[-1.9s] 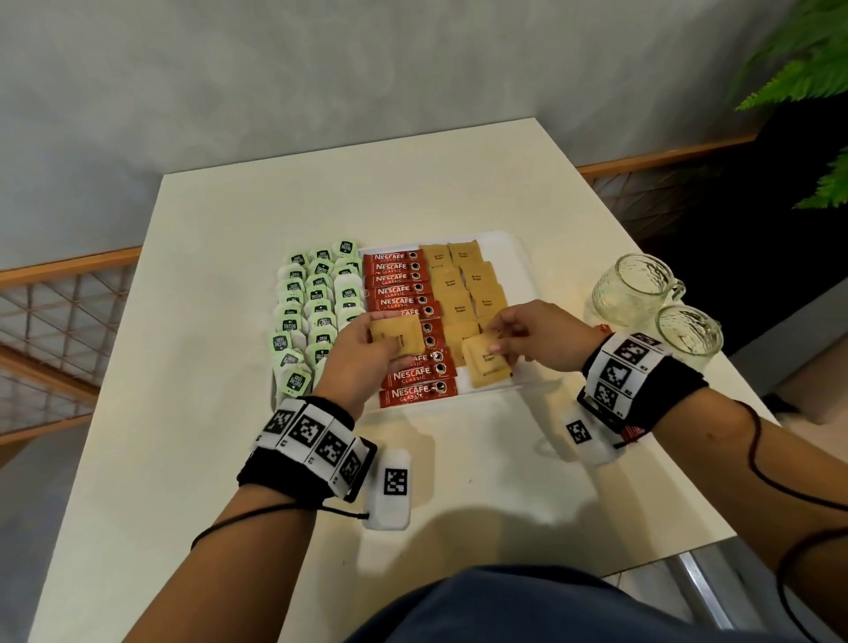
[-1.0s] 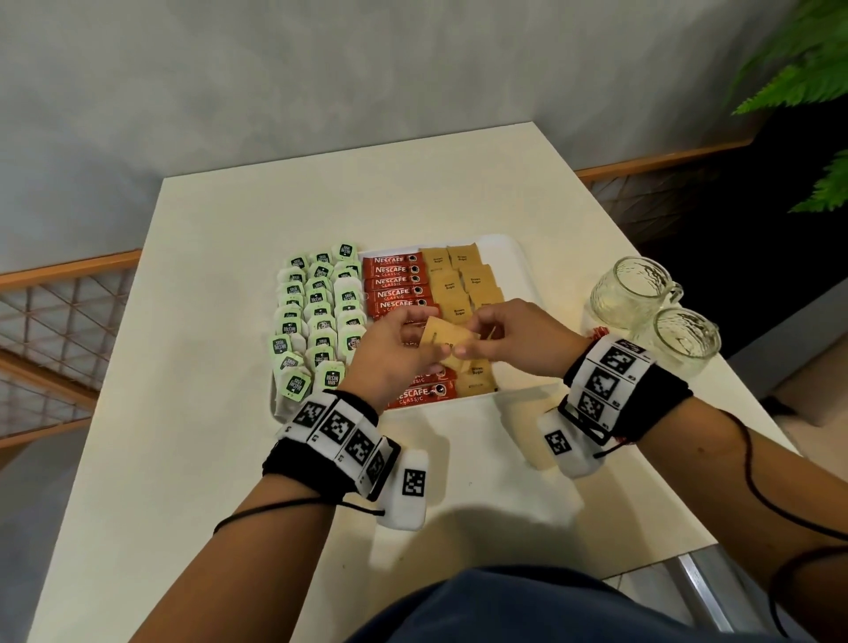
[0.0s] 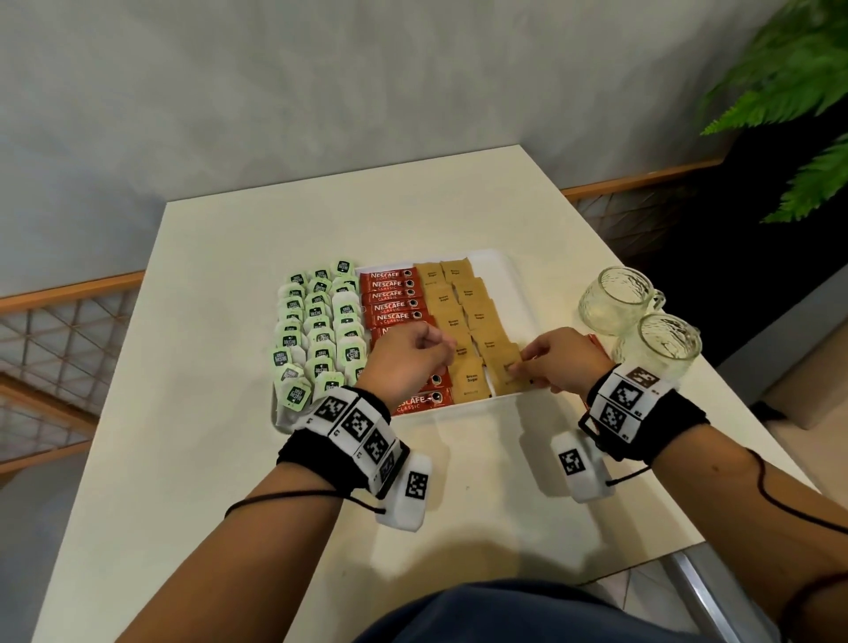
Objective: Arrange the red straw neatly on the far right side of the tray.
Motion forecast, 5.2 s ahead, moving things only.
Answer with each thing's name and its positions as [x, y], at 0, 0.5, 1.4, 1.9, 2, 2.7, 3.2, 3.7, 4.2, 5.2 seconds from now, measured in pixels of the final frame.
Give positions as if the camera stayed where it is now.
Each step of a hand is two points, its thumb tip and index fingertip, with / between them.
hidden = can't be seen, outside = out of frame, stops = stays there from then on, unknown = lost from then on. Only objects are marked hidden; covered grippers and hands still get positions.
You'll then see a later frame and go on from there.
bunch of red straws: hidden [598, 397] [595, 398] [593, 405] [584, 412] [512, 418] [499, 400] [497, 402] [464, 341] [512, 378]
bunch of red straws: hidden [615, 412] [609, 399] [595, 413] [588, 421] [514, 436] [507, 437] stops
left hand: [450, 346]/[455, 345] [518, 372]/[528, 375] [604, 406]/[574, 398] [560, 402]/[552, 387] [548, 413]/[539, 396] [489, 421]/[478, 405] [480, 403]/[478, 389] [496, 422]/[487, 431] [480, 335]/[493, 345] [531, 399]/[529, 413]
right hand: [507, 373]/[521, 364] [575, 353]/[574, 349] [646, 409]/[625, 425] [609, 423]/[612, 401] [593, 445]/[582, 397] [524, 426]/[514, 413] [511, 414]/[507, 406] [503, 405]/[497, 397] [493, 415]/[504, 283] [524, 316]/[496, 305]

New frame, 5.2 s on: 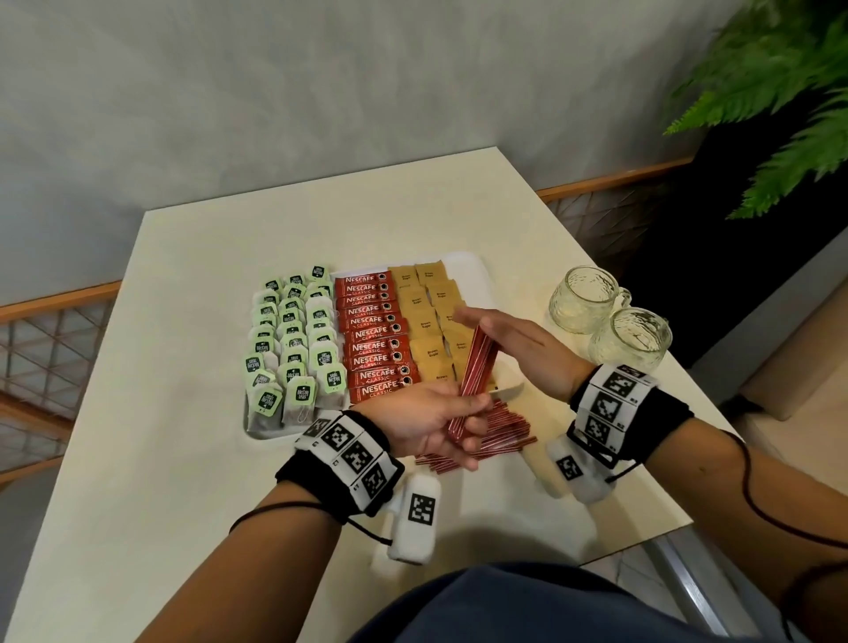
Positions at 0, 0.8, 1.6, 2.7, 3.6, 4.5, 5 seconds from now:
bunch of red straws: [473, 378] [468, 356] [463, 323] [440, 310] [476, 283] stops
left hand: [491, 398]/[488, 412] [463, 369]/[444, 350] [472, 335]/[458, 344] [462, 307]/[469, 322] [476, 282]/[471, 300] [450, 286]/[455, 272] [489, 316]/[466, 268]
right hand: [483, 317]/[460, 306] [472, 312]/[479, 349] [470, 278]/[487, 311] [455, 319]/[462, 269] [471, 269]/[489, 279] [479, 280]/[468, 262] [480, 321]/[469, 279]

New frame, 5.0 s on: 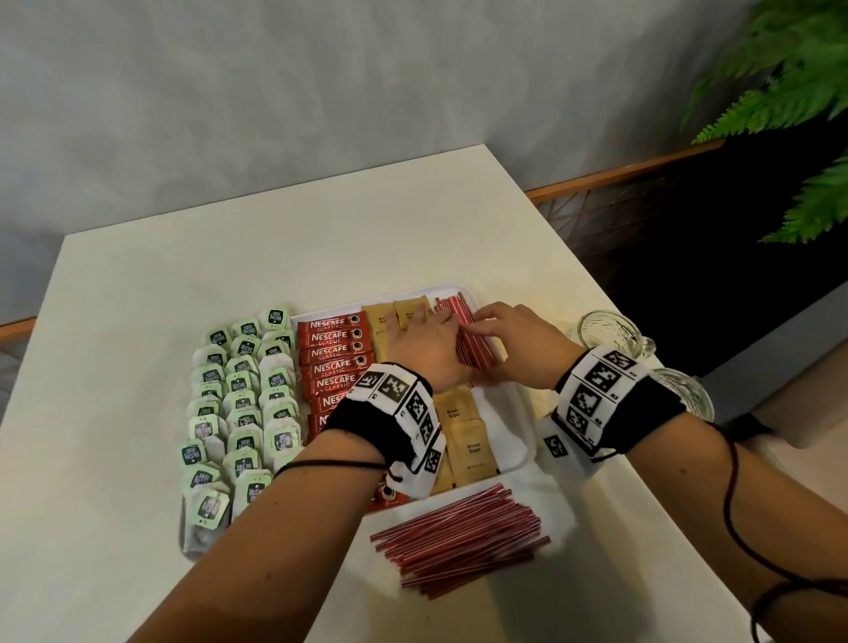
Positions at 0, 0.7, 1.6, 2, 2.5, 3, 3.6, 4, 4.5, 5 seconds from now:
bunch of red straws: [461, 540] [461, 540] [461, 540] [461, 540] [474, 532] [481, 559] [481, 543] [480, 540] [485, 537] [470, 509]
left hand: [487, 374]/[457, 308] [490, 377]/[453, 302] [484, 369]/[448, 299] [465, 407]/[433, 333] [476, 574]/[445, 509] [461, 579]/[443, 543] [459, 568]/[442, 532] [454, 569]/[443, 530] [457, 557]/[455, 531] [463, 536]/[451, 531]
right hand: [477, 383]/[462, 326] [476, 387]/[463, 312] [487, 368]/[479, 301] [483, 416]/[470, 347] [490, 577]/[464, 511] [495, 588]/[487, 549] [490, 568]/[501, 537] [487, 577]/[500, 544] [484, 567]/[504, 559] [466, 529]/[466, 492]

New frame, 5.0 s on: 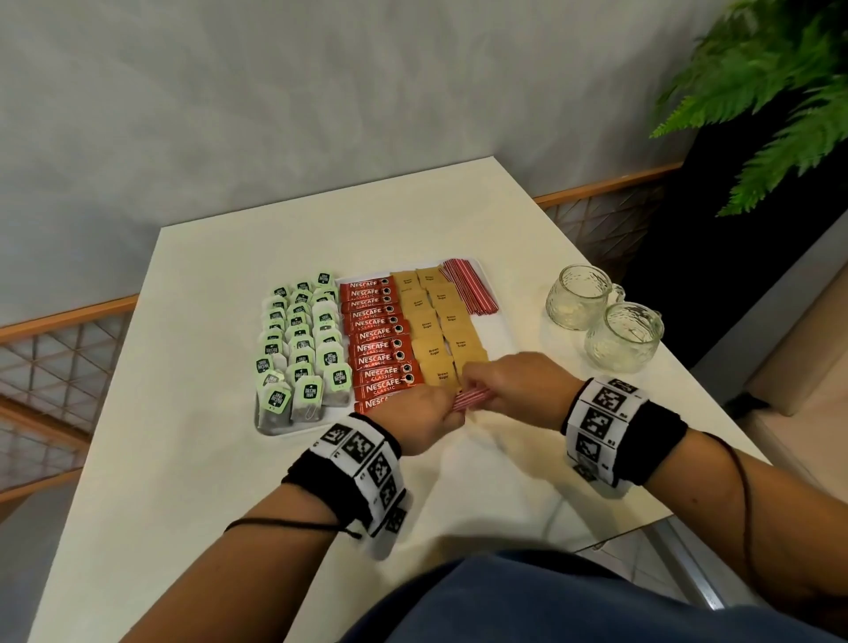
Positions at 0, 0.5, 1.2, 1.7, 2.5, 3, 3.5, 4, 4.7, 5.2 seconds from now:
bunch of red straws: [469, 398] [424, 329] [446, 321] [471, 347] [463, 342] [472, 355] [478, 339] [501, 308] [499, 331] [498, 337]
left hand: [463, 409]/[455, 412] [448, 325]/[453, 335] [469, 351]/[464, 366] [485, 379]/[478, 392] [467, 336]/[457, 342] [484, 374]/[474, 379] [482, 369]/[481, 381] [519, 334]/[508, 351] [496, 337]/[494, 347] [490, 331]/[476, 288]
right hand: [464, 401]/[466, 381] [447, 414]/[470, 265] [445, 394]/[465, 261] [485, 281]/[465, 264] [489, 300]/[506, 340] [481, 310]/[517, 332] [495, 278]/[483, 281] [488, 309]/[498, 324] [483, 328]/[489, 330] [490, 334]/[491, 298]

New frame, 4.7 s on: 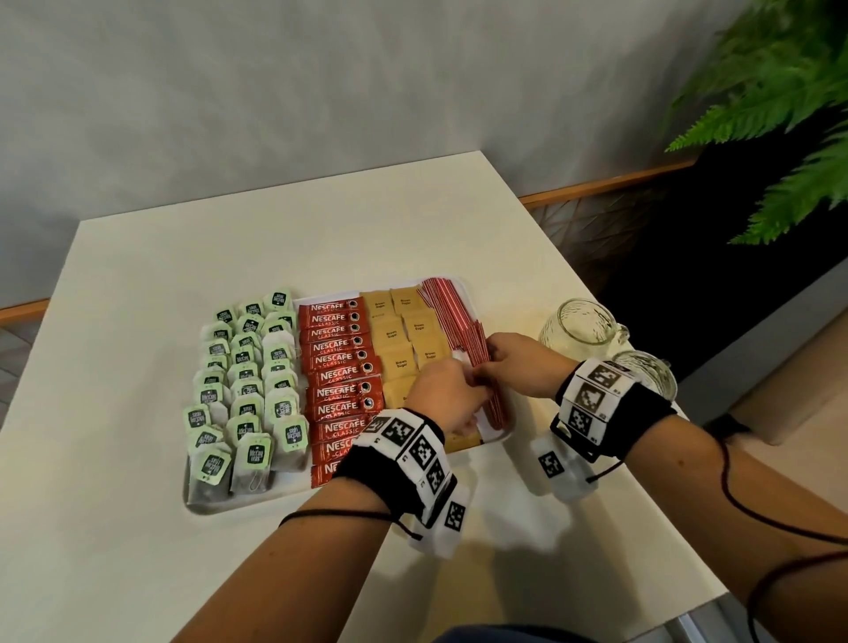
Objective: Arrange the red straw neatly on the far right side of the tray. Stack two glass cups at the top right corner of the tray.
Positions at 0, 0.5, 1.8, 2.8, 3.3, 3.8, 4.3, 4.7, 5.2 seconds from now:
yellow sugar packet: hidden hidden hidden [415, 432] [385, 418] [355, 391] stops
yellow sugar packet: [453, 425] [453, 425] hidden [456, 438] [418, 415] [386, 384] stops
bunch of red straws: [447, 310] [447, 310] [447, 310] [449, 311] [419, 298] [400, 279] [387, 274] stops
bunch of red straws: [486, 375] [485, 382] [483, 383] [478, 393] [437, 379] [397, 353] [424, 355] stops
white tray of sachets: [343, 386] [343, 386] [343, 386] [346, 384] [315, 375] [288, 351] stops
glass mug: [640, 379] [640, 379] [640, 379] [640, 379] [640, 379] [640, 379] [640, 379] [624, 388] [532, 442]
left hand: [484, 389]/[481, 399] [476, 380]/[462, 324] [499, 416]/[466, 336] [350, 475]/[230, 382] [285, 488]/[163, 397] [258, 451]/[142, 368] [352, 407]/[240, 330] [580, 433]/[546, 437] [579, 476]/[502, 362]
right hand: [469, 375]/[475, 375] [476, 383]/[478, 335] [488, 398]/[480, 337] [452, 474]/[480, 327] [409, 457]/[426, 311] [369, 427]/[394, 288] [444, 371]/[472, 292] [629, 342]/[644, 355] [587, 360]/[589, 364]

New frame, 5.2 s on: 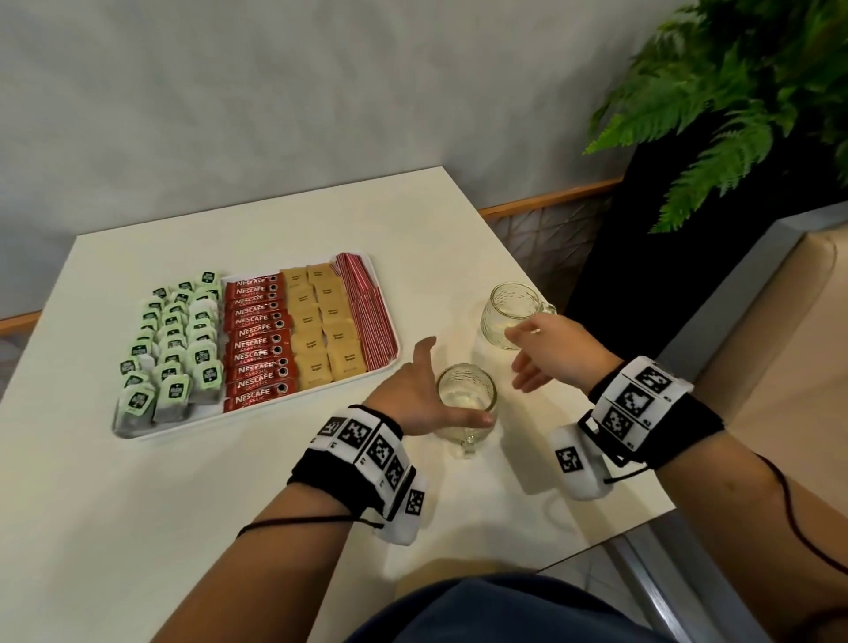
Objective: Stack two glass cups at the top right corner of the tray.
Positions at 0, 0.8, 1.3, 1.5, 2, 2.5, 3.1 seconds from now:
glass mug: [510, 314] [490, 310] [410, 255] [408, 253] [400, 246] [398, 239] [398, 239]
glass mug: [464, 403] [424, 341] [357, 280] [360, 283] [360, 265] [400, 272] [399, 285]
left hand: [493, 421]/[438, 335] [392, 343]/[385, 335] [326, 282]/[320, 275] [330, 284]/[322, 275] [339, 273]/[329, 274] [355, 285]/[357, 262] [420, 309]/[382, 260]
right hand: [506, 327]/[513, 334] [513, 286]/[521, 311] [432, 234]/[442, 257] [434, 236]/[440, 258] [413, 225]/[427, 240] [401, 299]/[403, 256] [425, 275]/[423, 268]

